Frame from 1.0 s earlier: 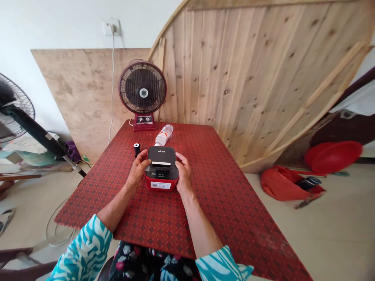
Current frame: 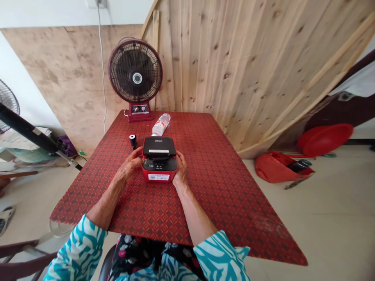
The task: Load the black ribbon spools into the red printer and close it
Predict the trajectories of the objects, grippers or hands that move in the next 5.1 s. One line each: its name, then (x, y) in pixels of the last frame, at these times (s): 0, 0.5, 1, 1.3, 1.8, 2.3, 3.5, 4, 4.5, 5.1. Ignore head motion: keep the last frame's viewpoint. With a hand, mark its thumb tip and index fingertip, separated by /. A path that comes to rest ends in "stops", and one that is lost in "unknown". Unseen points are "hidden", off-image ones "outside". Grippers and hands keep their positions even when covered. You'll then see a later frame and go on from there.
black ribbon spool with white core: (133, 140) (133, 140) (133, 140) (133, 140) (133, 140) (133, 140) (149, 148) (159, 149) hidden hidden
black ribbon spool with white core: hidden (158, 153) (158, 150) (158, 148) (138, 139) (121, 147) hidden (121, 146) stops
left hand: (144, 160)/(145, 147) (143, 158)/(144, 147) (157, 152)/(159, 154) (155, 155)/(159, 151) (137, 144)/(137, 135) (123, 148)/(121, 144) (147, 151)/(149, 146) (156, 152)/(160, 149) (156, 155)/(158, 156) (150, 162)/(152, 154)

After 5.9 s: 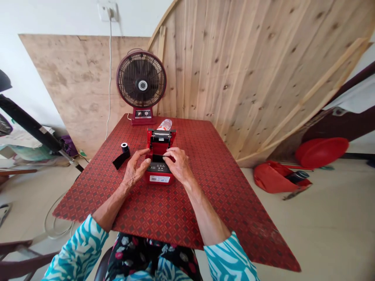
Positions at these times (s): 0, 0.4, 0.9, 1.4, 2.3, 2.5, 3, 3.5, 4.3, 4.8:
left hand: (149, 159)/(149, 150) (149, 133)/(148, 126) (147, 149)/(144, 139) (147, 152)/(143, 141) (146, 162)/(149, 144) (146, 162)/(149, 145) (146, 163)/(149, 146) (149, 155)/(152, 147) (156, 156)/(159, 157) (158, 156)/(163, 152)
right hand: (164, 157)/(162, 157) (165, 169)/(163, 169) (165, 177)/(161, 173) (175, 153)/(175, 148) (176, 154)/(173, 150) (178, 156)/(174, 152) (177, 156)/(173, 152) stops

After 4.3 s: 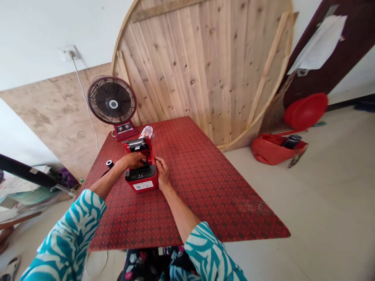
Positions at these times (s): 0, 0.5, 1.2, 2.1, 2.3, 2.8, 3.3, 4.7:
black ribbon spool with white core: hidden (142, 160) (123, 161) stops
black ribbon spool with white core: (110, 165) (110, 165) hidden (110, 167) (106, 169) (137, 160) hidden hidden
left hand: (141, 166)/(145, 165) (141, 165)/(146, 160) (123, 162)/(122, 157) (115, 168)/(113, 165) (113, 170)/(107, 167) (134, 159)/(140, 154) (141, 167)/(145, 163) (124, 170)/(131, 166)
right hand: (156, 161)/(153, 158) (157, 162)/(154, 159) (158, 162)/(156, 159) (157, 162)/(156, 160) (157, 162)/(155, 159) (157, 162)/(154, 159) (156, 162)/(153, 159) (144, 166)/(144, 169)

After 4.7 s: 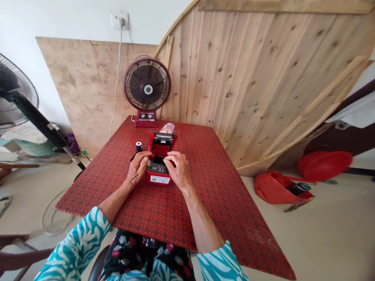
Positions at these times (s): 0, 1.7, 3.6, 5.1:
left hand: (146, 156)/(151, 154) (151, 154)/(148, 143) (148, 162)/(150, 148) (144, 146)/(143, 138)
right hand: (165, 159)/(163, 162) (173, 155)/(174, 149) (178, 161)/(173, 157) (176, 161)/(172, 157)

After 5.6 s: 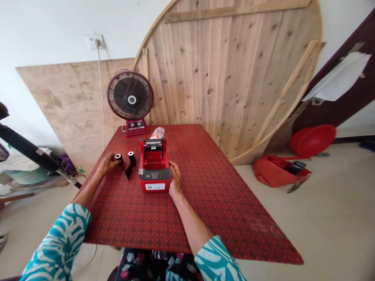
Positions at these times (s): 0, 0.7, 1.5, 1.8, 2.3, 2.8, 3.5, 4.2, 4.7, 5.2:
black ribbon spool with white core: (132, 158) (131, 155) (154, 159) (155, 161) (155, 164) hidden hidden hidden hidden hidden
left hand: (121, 161)/(119, 158) (130, 156)/(131, 153) (155, 163)/(159, 158) (154, 165)/(159, 161) (147, 160)/(149, 159) (146, 168)/(150, 167) (138, 145)/(137, 139) (141, 165)/(138, 151) (144, 166)/(141, 153) (142, 172)/(141, 156)
right hand: (171, 166)/(168, 162) (170, 165)/(167, 162) (170, 165)/(166, 161) (170, 165)/(165, 161) (170, 164)/(167, 160) (162, 174)/(158, 169) (162, 182)/(157, 181) (171, 162)/(169, 156) (166, 165)/(167, 155) (172, 165)/(169, 161)

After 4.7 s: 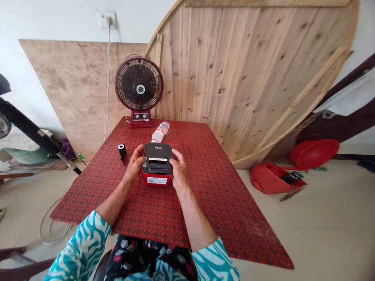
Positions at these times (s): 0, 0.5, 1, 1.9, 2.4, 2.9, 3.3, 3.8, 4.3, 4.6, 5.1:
black ribbon spool with white core: hidden hidden hidden hidden hidden hidden hidden (162, 156) (134, 139) (136, 146) (136, 146)
left hand: (147, 158)/(144, 145) (144, 164)/(144, 148) (145, 164)/(145, 150) (156, 155)/(160, 149) (160, 149)/(162, 149) (157, 155)/(159, 157) (154, 158)/(158, 161) (154, 157)/(161, 153) (133, 141)/(133, 136) (136, 149)/(135, 144) (122, 153)/(122, 145)
right hand: (170, 159)/(171, 150) (174, 160)/(171, 156) stops

